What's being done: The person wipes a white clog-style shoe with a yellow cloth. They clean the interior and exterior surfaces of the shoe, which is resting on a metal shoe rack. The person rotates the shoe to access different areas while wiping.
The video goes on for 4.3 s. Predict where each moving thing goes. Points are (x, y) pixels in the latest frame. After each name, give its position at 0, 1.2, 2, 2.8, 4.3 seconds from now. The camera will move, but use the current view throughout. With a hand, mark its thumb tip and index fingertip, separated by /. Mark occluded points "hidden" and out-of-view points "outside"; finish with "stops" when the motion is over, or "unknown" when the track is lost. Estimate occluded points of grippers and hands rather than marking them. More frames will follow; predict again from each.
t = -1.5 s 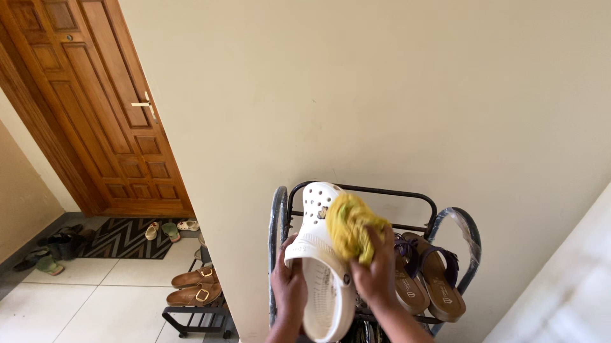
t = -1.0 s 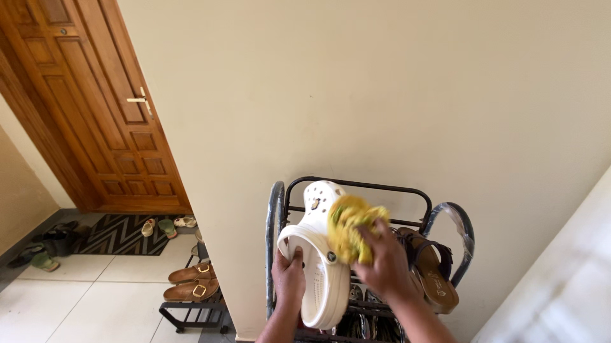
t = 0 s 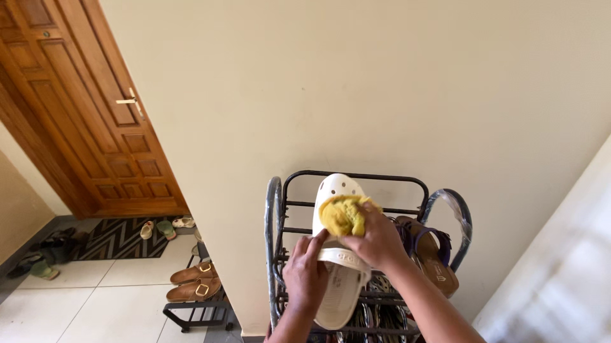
white clog shoe: (338, 250) (335, 210) (331, 237) (320, 233) (333, 244)
yellow cloth: (344, 215) (340, 155) (354, 176) (350, 182) (343, 200)
left hand: (313, 255)/(327, 228) (318, 224)/(330, 193) (321, 254)/(333, 231) (290, 247)/(295, 219) (320, 255)/(330, 232)
right hand: (345, 225)/(349, 208) (325, 176)/(344, 149) (340, 190)/(352, 172) (342, 196)/(352, 178) (334, 224)/(334, 202)

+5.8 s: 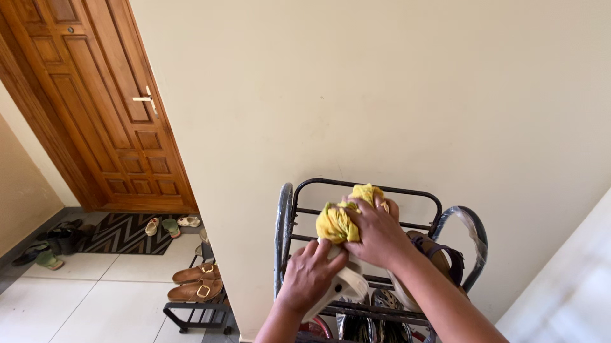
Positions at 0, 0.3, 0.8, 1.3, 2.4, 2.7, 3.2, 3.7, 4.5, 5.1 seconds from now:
white clog shoe: (340, 265) (348, 254) (349, 256) (338, 254) (336, 253) (330, 250) (314, 250) (320, 257) (331, 253) (339, 258)
yellow cloth: (345, 215) (371, 193) (392, 189) (361, 242) (354, 224) (367, 211) (349, 255) (371, 218) (348, 234) (360, 231)
left hand: (336, 267)/(343, 254) (339, 269)/(352, 251) (329, 269)/(342, 253) (312, 258)/(321, 238) (309, 255)/(312, 229) (303, 244)/(301, 235) (291, 255)/(294, 257) (294, 252)/(296, 238) (310, 252)/(311, 239) (317, 247)/(308, 251)
right hand: (343, 241)/(336, 206) (368, 206)/(378, 188) (388, 188)/(393, 201) (361, 257)/(361, 231) (351, 243)/(353, 224) (363, 226)/(367, 204) (347, 279)/(348, 248) (365, 223)/(369, 211) (344, 245)/(344, 212) (359, 242)/(358, 231)

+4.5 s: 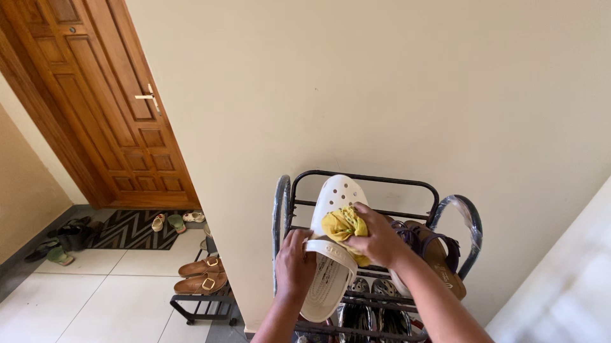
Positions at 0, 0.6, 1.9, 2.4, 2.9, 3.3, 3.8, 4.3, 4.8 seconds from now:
white clog shoe: (329, 246) (338, 250) (338, 240) (341, 242) (338, 243) (337, 242) (334, 242) (340, 244) (338, 246)
yellow cloth: (345, 227) (358, 223) (362, 257) (378, 268) (388, 239) (393, 247) (364, 234) (362, 200) (337, 213)
left hand: (309, 246)/(309, 233) (316, 240)/(307, 245) (341, 269)/(323, 236) (346, 260)/(325, 231) (323, 260)/(305, 237) (321, 258)/(306, 234) (323, 256)/(308, 233) (331, 252)/(320, 230) (339, 249)/(326, 231)
right hand: (341, 238)/(341, 205) (356, 234)/(356, 223) (361, 265)/(368, 257) (383, 286)/(376, 266) (388, 239)/(390, 240) (393, 244)/(395, 255) (357, 255)/(365, 232) (348, 227)/(356, 197) (336, 241)/(329, 224)

